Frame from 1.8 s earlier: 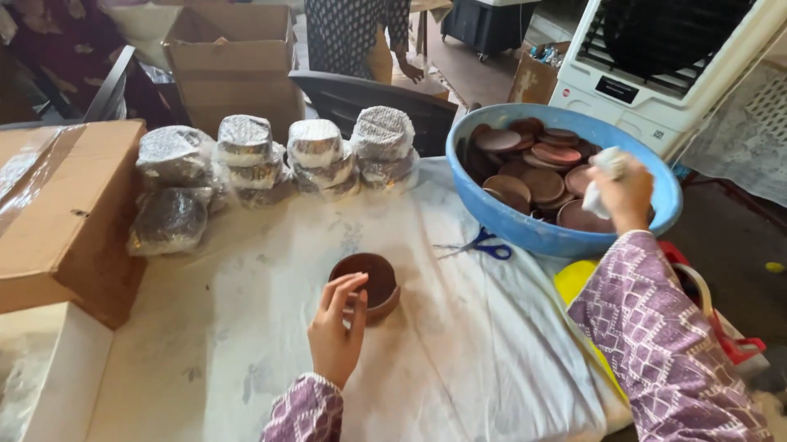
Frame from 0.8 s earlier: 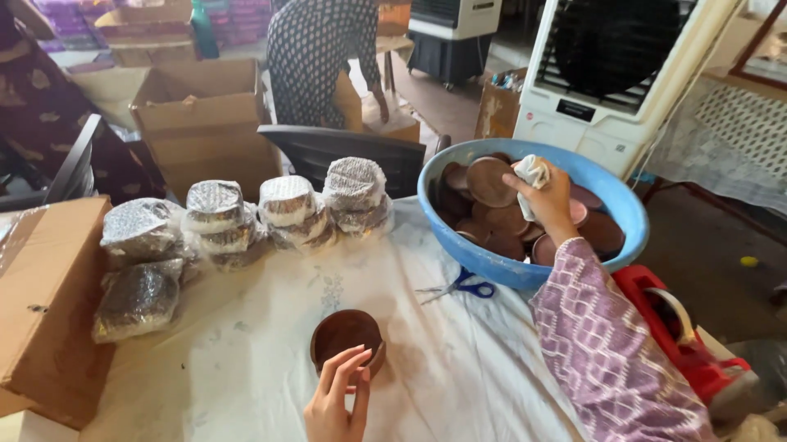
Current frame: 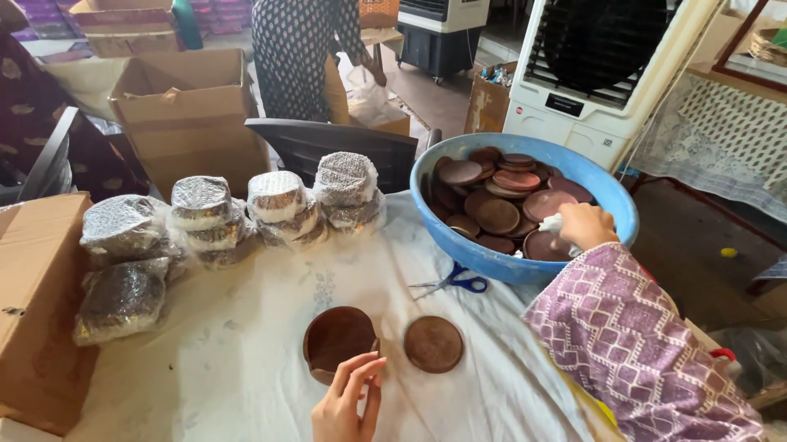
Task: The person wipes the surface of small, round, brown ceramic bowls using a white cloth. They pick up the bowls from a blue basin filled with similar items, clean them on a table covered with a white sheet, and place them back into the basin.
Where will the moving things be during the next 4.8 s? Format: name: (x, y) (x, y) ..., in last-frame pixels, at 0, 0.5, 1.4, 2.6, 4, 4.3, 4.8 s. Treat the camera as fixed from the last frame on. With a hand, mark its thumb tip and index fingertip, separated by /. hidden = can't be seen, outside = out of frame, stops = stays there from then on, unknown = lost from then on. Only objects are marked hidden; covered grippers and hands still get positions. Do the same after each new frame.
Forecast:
white cloth: (557, 228) (534, 246) (465, 295) (588, 230) (468, 378) (477, 369) (461, 388)
dark reddish-brown round coaster: hidden hidden hidden hidden (421, 390) (425, 400) (432, 354)
left hand: (374, 381)/(380, 362) (375, 382)/(381, 363) (380, 386)/(383, 367) (393, 389)/(401, 375) (392, 385)/(388, 373) (389, 379)/(401, 384) (342, 357)/(346, 343)
right hand: (555, 247)/(564, 224) (527, 265)/(537, 258) (455, 308)/(460, 290) (572, 250)/(590, 219) (453, 386)/(448, 373) (453, 381)/(449, 370) (465, 377)/(451, 352)

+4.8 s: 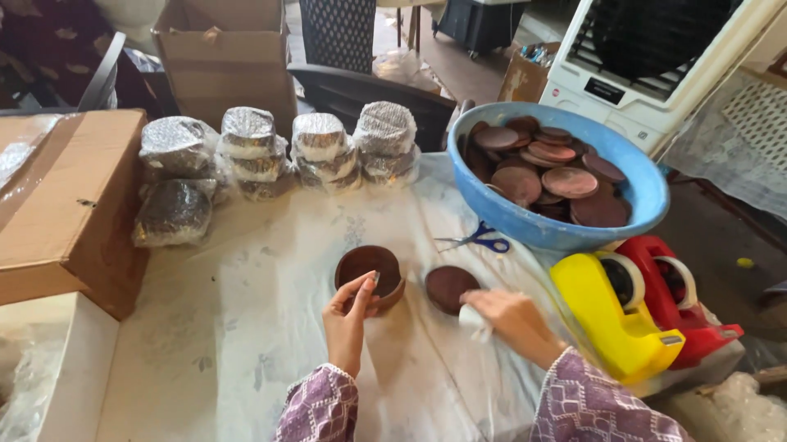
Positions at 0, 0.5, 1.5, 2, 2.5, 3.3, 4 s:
white cloth: (475, 322) (608, 170) (476, 314) (574, 173) (558, 188) (538, 177) (496, 160)
dark reddish-brown round coaster: (451, 289) (439, 272) (439, 272) hidden hidden hidden hidden
maroon round coaster: (599, 210) (599, 210) (449, 285) (457, 280) stops
pinkish-red round coaster: (569, 182) (569, 182) (569, 182) (569, 182) (581, 167) (538, 204) hidden
left hand: (369, 283)/(372, 274) (388, 299)/(390, 293) (391, 300)/(393, 287) (378, 299)/(373, 280) unknown
right hand: (479, 313)/(469, 289) (597, 169)/(609, 153) (480, 306)/(470, 292) (577, 167)/(582, 153) (563, 187)/(559, 176) (521, 182)/(536, 166) (512, 153)/(502, 138)

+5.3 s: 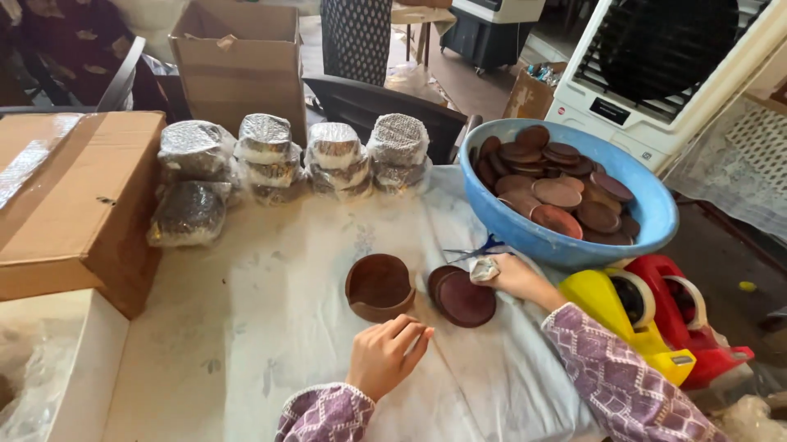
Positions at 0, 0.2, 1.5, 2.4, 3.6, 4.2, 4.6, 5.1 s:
white cloth: (484, 269) (481, 274) (463, 298) (501, 283) (568, 173) (593, 196) (570, 158) (599, 205)
dark maroon round coaster: (466, 297) (466, 300) (452, 293) (469, 291) (481, 288) stops
left hand: (430, 331)/(420, 334) (431, 330)/(419, 333) (435, 329)/(424, 331) (470, 329)/(451, 254) (495, 294)/(494, 275) (487, 287)/(488, 274) (494, 294)/(496, 281) (496, 308)/(501, 294)
right hand: (474, 281)/(480, 271) (471, 293)/(470, 253) (464, 326)/(452, 256) (485, 281)/(492, 282) (558, 171)/(572, 155) (591, 202)/(601, 193) (587, 159)/(586, 155) (582, 215)/(613, 197)

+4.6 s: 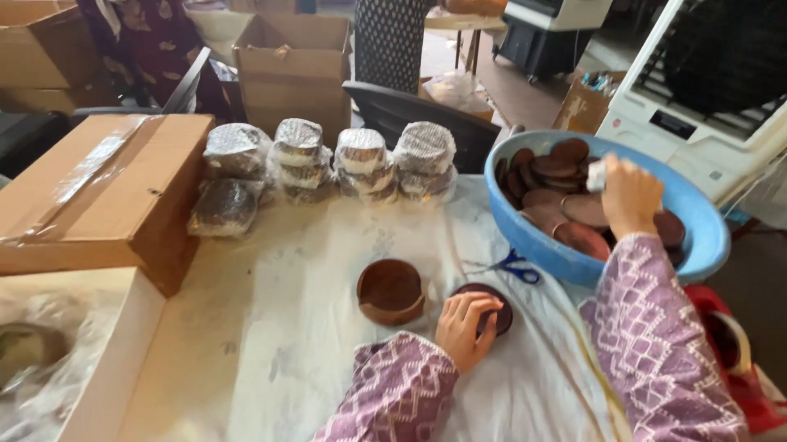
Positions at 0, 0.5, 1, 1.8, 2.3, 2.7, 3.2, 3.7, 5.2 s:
white cloth: (598, 176) (634, 226) (633, 228) (546, 207) (436, 279) (437, 262) (357, 293) (361, 292) (381, 283)
reddish-brown round coaster: hidden hidden hidden (512, 178) (360, 271) (351, 264) (368, 265) (366, 271) (381, 285)
left hand: (493, 316)/(495, 303) (494, 330)/(499, 316) (494, 327)/(498, 313) (465, 300)/(459, 274) (326, 262)/(374, 248) (378, 273)/(366, 248) (328, 261)/(384, 251) (327, 266)/(375, 250) (355, 270)/(386, 255)
right hand: (616, 177)/(615, 173) (614, 236)/(653, 218) (625, 237)/(656, 218) (539, 203)/(540, 196) (436, 268)/(449, 258) (438, 266)/(453, 248) (367, 317)/(350, 296) (371, 313)/(359, 296) (392, 298)/(376, 279)

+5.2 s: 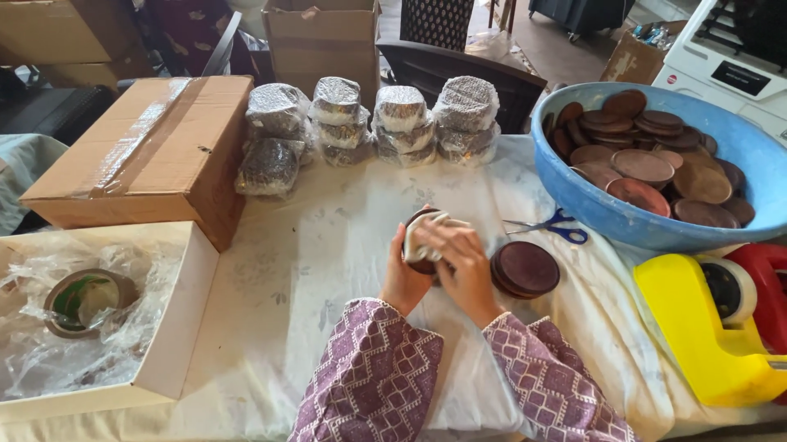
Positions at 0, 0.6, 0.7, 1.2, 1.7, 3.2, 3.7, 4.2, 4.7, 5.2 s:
white cloth: (425, 236) (417, 243) (416, 252) (456, 210) (481, 224) (474, 233) (417, 243) (450, 224) (469, 233) (452, 222)
reddish-brown round coaster: (423, 239) (429, 233) (424, 229) (440, 232) (441, 238) (433, 250) (431, 243) (417, 237) (424, 237) (439, 236)
left hand: (397, 224)/(428, 209) (398, 225)/(430, 214) (392, 221)/(424, 208) (459, 249)/(441, 206) (437, 237)/(404, 201) (419, 229)/(423, 206) (379, 232)/(422, 204) (451, 245)/(428, 200) (408, 222)/(421, 207) (415, 250)/(433, 209)
right hand: (436, 252)/(420, 231) (427, 259)/(419, 236) (423, 269)/(412, 251) (466, 224)/(444, 214) (457, 232)/(456, 219) (462, 231)/(463, 210) (422, 266)/(420, 221) (452, 238)/(438, 235) (457, 235)/(463, 220) (447, 246)/(447, 206)

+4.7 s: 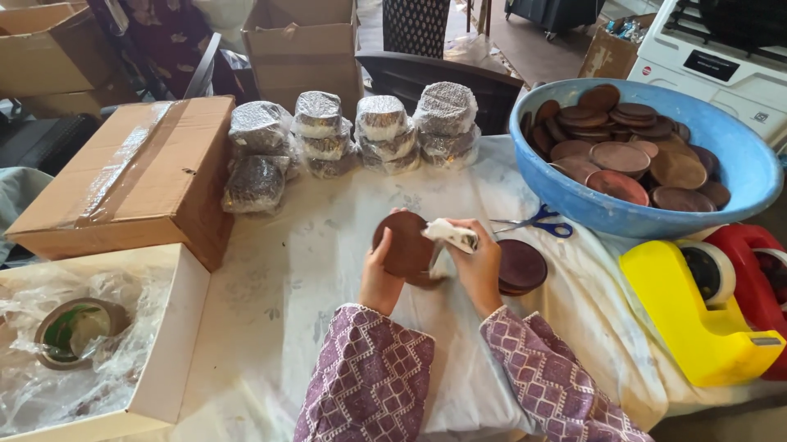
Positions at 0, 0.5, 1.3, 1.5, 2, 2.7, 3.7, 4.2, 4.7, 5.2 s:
white cloth: (449, 237) (430, 227) (467, 229) (416, 248) (435, 232) (435, 248) (453, 230) (460, 235) (488, 223) (507, 242)
reddish-brown round coaster: (405, 244) (418, 242) (416, 247) (408, 235) (423, 244) (414, 244) (413, 240) (417, 239) (417, 255) (417, 255)
left hand: (387, 230)/(400, 214) (394, 258)/(411, 216) (406, 240)/(405, 227) (386, 232)/(416, 224) (432, 267)/(422, 214) (395, 234)/(410, 222) (384, 232)/(388, 216) (436, 267)/(388, 213) (418, 249)/(387, 214) (383, 231)/(373, 216)
right hand: (438, 240)/(443, 225) (426, 251)/(425, 212) (443, 232)/(447, 222) (418, 255)/(427, 221) (450, 237)/(433, 211) (434, 237)/(433, 225) (436, 233)/(440, 225) (447, 228)/(452, 225) (481, 215)/(483, 208) (494, 249)/(521, 229)

